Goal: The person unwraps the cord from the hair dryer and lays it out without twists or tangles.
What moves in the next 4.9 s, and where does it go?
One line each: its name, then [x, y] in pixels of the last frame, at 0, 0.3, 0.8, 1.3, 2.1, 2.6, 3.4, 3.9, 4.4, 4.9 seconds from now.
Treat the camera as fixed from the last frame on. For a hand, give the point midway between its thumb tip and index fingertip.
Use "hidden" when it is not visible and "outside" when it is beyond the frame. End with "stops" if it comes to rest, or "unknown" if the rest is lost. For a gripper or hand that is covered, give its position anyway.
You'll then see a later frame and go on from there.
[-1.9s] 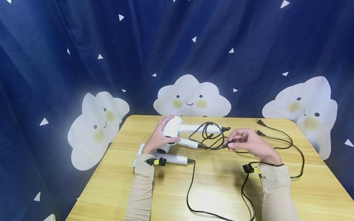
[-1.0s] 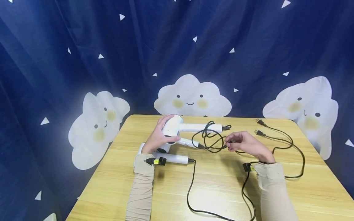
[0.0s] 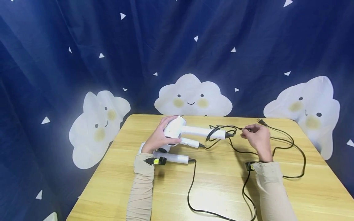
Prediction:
black hair dryer power cord: [217, 129] [219, 129] [220, 129] [221, 131] [218, 133] [223, 143] [222, 151] [214, 150] [214, 147] [216, 142]
right hand: [243, 129] [250, 125] [254, 119] [258, 116] [261, 117] [264, 118] [238, 130] [232, 133] [234, 131] [236, 124]

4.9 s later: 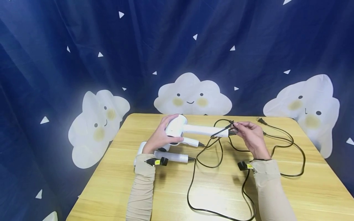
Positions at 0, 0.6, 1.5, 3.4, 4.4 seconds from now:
white hair dryer: [182, 128] [176, 124] [170, 117] [156, 117] [157, 122]
black hair dryer power cord: [215, 141] [221, 135] [224, 139] hidden [242, 170]
left hand: [180, 127] [173, 123] [166, 118] [151, 114] [151, 120]
right hand: [235, 123] [244, 118] [254, 115] unknown

